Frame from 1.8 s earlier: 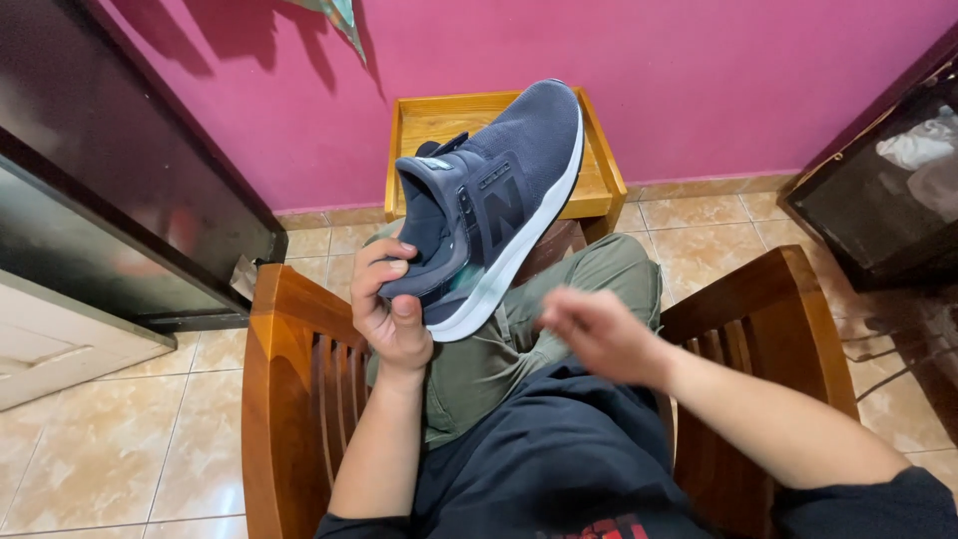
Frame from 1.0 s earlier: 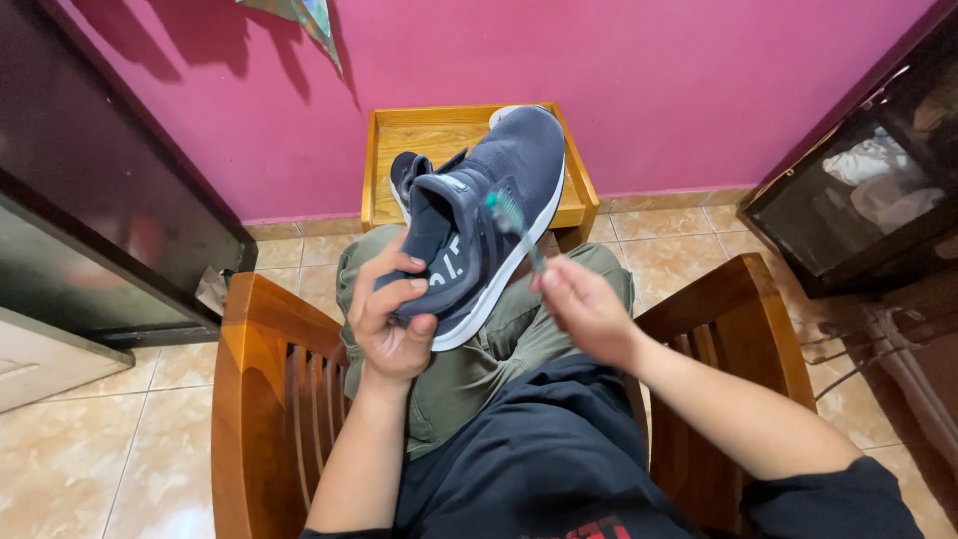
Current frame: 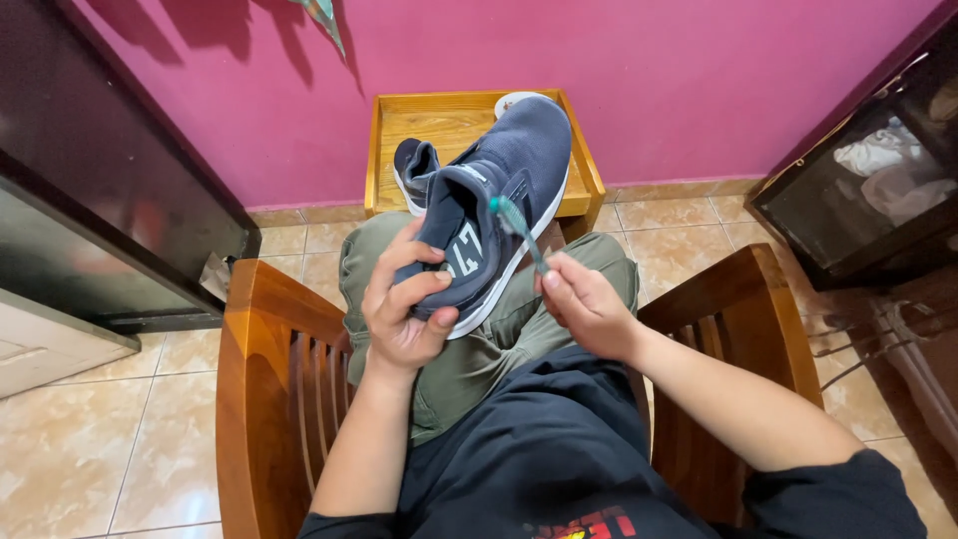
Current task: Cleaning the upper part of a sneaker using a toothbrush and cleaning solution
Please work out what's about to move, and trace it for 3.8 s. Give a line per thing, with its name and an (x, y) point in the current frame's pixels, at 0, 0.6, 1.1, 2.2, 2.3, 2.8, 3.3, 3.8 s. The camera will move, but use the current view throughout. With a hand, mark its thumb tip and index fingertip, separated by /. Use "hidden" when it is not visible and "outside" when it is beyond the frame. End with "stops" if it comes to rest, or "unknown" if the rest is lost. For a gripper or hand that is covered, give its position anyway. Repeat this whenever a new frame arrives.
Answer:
clear teal toothbrush: (531, 246) (548, 221) (503, 300) (523, 289) (545, 249) (566, 262) (578, 229) (546, 267)
left hand: (454, 310)/(448, 274) (445, 304)/(440, 267) (404, 295)/(402, 257) (385, 286)/(384, 252) (381, 284)/(381, 251) (389, 289)/(388, 254) (399, 294)/(400, 257) (412, 299)/(407, 260)
right hand: (547, 271)/(537, 295) (564, 256)/(554, 284) (525, 319)/(523, 320) (534, 305)/(539, 311) (551, 270)/(549, 276) (577, 267)/(571, 272) (586, 256)/(575, 257) (558, 284)/(563, 298)

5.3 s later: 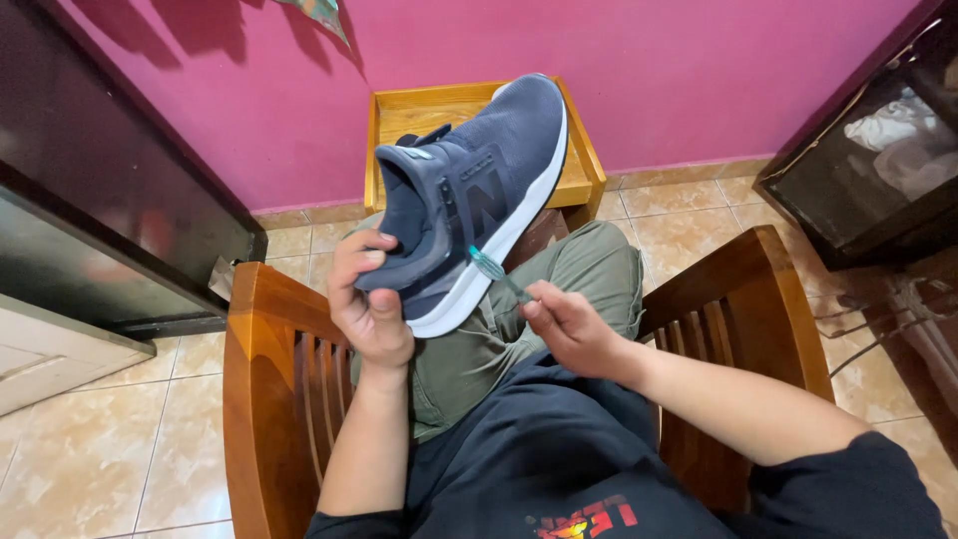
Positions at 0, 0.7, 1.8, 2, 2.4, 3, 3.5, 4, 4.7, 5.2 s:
navy sneaker with white sole: (470, 198) (458, 191) (477, 193) (483, 193) (491, 206) (480, 248) (514, 238) (524, 255) (520, 263) (516, 264)
clear teal toothbrush: (513, 287) (499, 286) (541, 220) (516, 281) (572, 216) (657, 146) (696, 157) (699, 160) (684, 153) (672, 152)
left hand: (378, 299)/(379, 261) (366, 296)/(368, 260) (405, 295)/(399, 256) (417, 303)/(409, 261) (428, 317)/(422, 273) (325, 321)/(339, 285) (392, 247)/(397, 215) (496, 342)/(457, 238) (502, 322)/(487, 270) (515, 311)/(517, 289)
right hand: (522, 305)/(528, 320) (519, 316)/(525, 344) (541, 272)/(535, 296) (528, 301)/(537, 331) (593, 238)/(596, 259) (649, 262)/(605, 159) (646, 228)/(635, 171) (633, 276)/(639, 195) (626, 289)/(624, 193) (679, 230)/(649, 202)

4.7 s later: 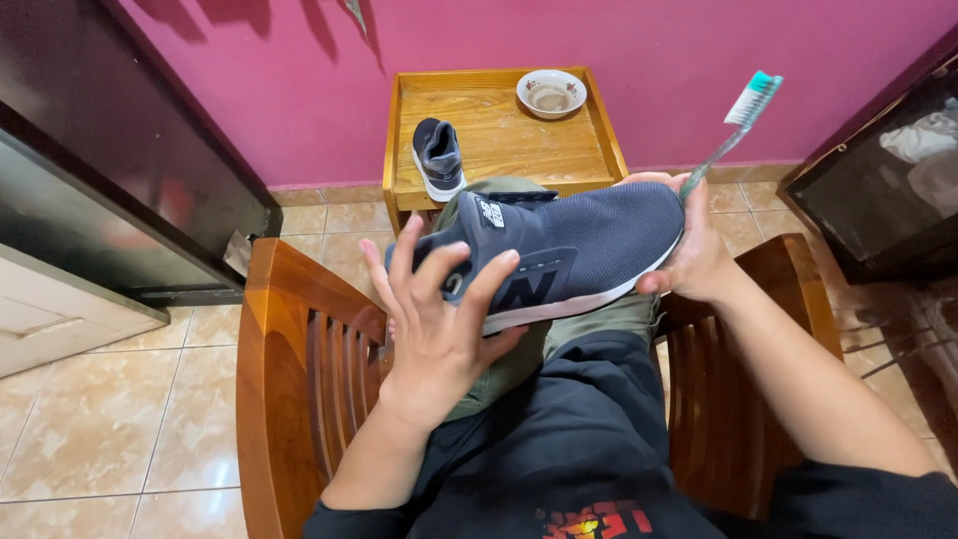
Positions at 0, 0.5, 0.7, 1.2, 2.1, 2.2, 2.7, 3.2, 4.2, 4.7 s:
navy sneaker with white sole: (542, 255) (540, 256) (539, 259) (539, 260) (541, 259) (541, 259) (536, 258) (516, 250) stops
clear teal toothbrush: (721, 150) (710, 148) (665, 217) (642, 231) (664, 225) (683, 219) (704, 209) (705, 207) (707, 217) (700, 255)
left hand: (519, 314)/(510, 260) (534, 303)/(539, 282) (543, 288)/(550, 285) (541, 289)/(554, 286) (525, 300)/(537, 277) (524, 299)/(536, 275) (523, 306)/(510, 261) (512, 300)/(503, 264) (525, 299)/(501, 264) (532, 304)/(499, 264)
right hand: (650, 288)/(654, 189) (711, 230)/(679, 200) (680, 216)/(687, 224) (664, 243)/(673, 224) (691, 243)/(701, 230) (706, 239)/(724, 228) (726, 237)/(741, 225) (730, 232)/(750, 218) (738, 255)/(732, 216) (725, 281)/(739, 245)

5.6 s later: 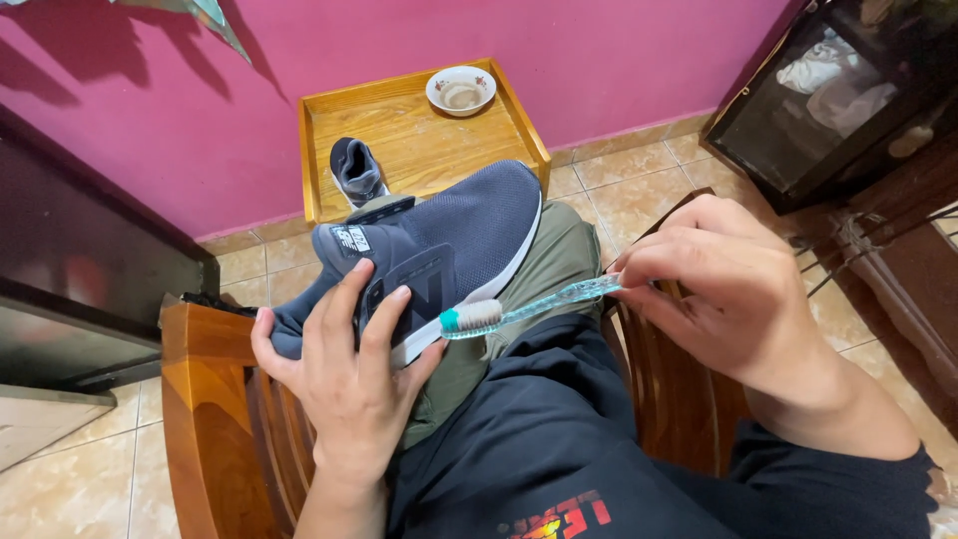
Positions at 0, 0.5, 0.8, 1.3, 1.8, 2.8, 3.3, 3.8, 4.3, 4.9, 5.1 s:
navy sneaker with white sole: (415, 265) (414, 265) (415, 265) (414, 266) (413, 265) (400, 261) (363, 257) (378, 234) (410, 258) (425, 277) (422, 278)
clear teal toothbrush: (561, 296) (556, 301) (551, 298) (559, 241) (570, 191) (558, 184) (512, 202) (497, 107) (524, 179) (496, 221) (492, 218)
left hand: (440, 319)/(398, 293) (443, 321)/(400, 294) (437, 322)/(400, 293) (438, 320)/(400, 293) (433, 320)/(402, 292) (426, 330)/(393, 277) (393, 313)/(369, 266) (393, 288)/(367, 250) (419, 303)/(408, 277) (426, 321)/(405, 299) (401, 314)/(319, 281)
right hand: (608, 289)/(623, 276) (623, 280)/(616, 289) (611, 288)/(617, 278) (601, 257)/(584, 229) (634, 231)/(590, 187) (619, 220)/(575, 182) (557, 224)/(527, 194) (522, 147)/(494, 146) (534, 210)/(515, 208) (494, 248)/(498, 222) (491, 248)/(496, 225)

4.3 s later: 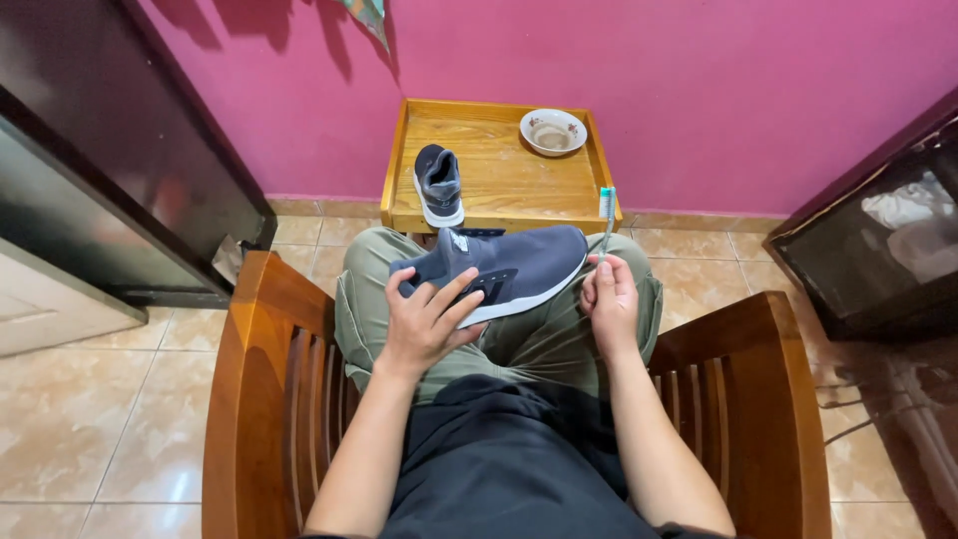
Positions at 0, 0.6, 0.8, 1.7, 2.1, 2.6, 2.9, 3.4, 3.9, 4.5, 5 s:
navy sneaker with white sole: (491, 274) (484, 295) (480, 295) (479, 296) (471, 290) (464, 282) (461, 283) (470, 280) stops
clear teal toothbrush: (608, 232) (562, 262) (558, 258) (565, 256) (547, 266) (532, 282) (538, 275) (534, 273) (535, 284) (525, 287) (518, 284)
left hand: (485, 318)/(485, 291) (475, 337)/(466, 310) (456, 323)/(393, 270) (427, 291)/(418, 276) (423, 290)/(412, 276) (412, 287)/(401, 276) (411, 286)/(400, 275) (418, 281)/(411, 273) (424, 287)/(415, 276) stops
right hand: (609, 263)/(591, 256) (554, 286)/(564, 263) (550, 286)/(560, 265) (561, 284)/(561, 264) (549, 301)/(554, 268) (545, 311)/(532, 281) (550, 307)/(536, 277) (543, 303)/(535, 273) (549, 307)/(539, 285) (544, 314)/(529, 290) (526, 311)/(521, 283)

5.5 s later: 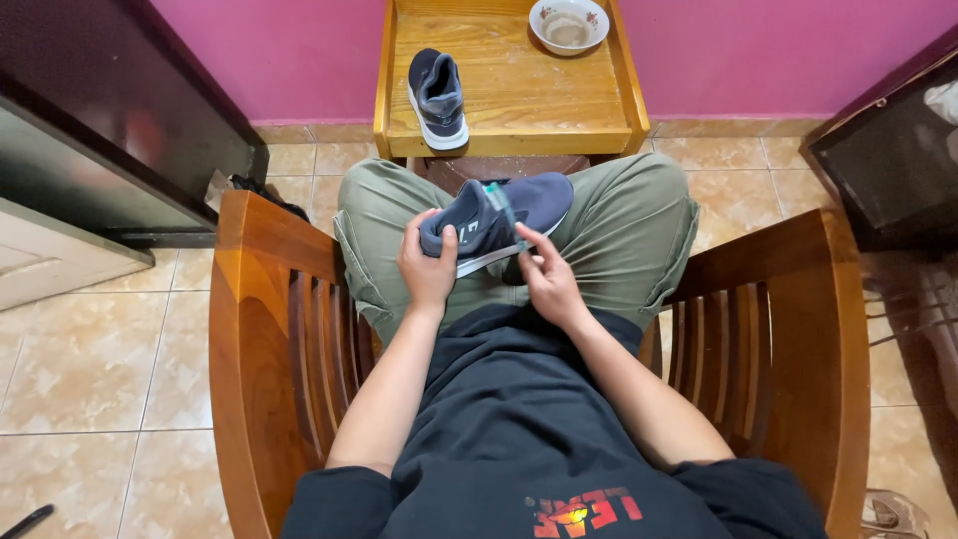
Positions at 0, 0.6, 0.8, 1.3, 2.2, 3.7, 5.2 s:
clear teal toothbrush: (515, 225) (523, 222) (491, 242) (503, 237) (524, 233) (538, 231) (592, 208)
left hand: (448, 225)/(434, 210) (457, 226)/(435, 207) (464, 228)/(437, 203) (455, 214)/(435, 205) (456, 221)/(432, 203) (461, 228)/(435, 206) (481, 256)/(449, 218)
right hand: (524, 256)/(518, 225) (530, 253)/(525, 223) (506, 269)/(497, 245) (514, 265)/(505, 253) (521, 257)/(511, 255) (534, 255)/(542, 242) (602, 231)/(594, 212)

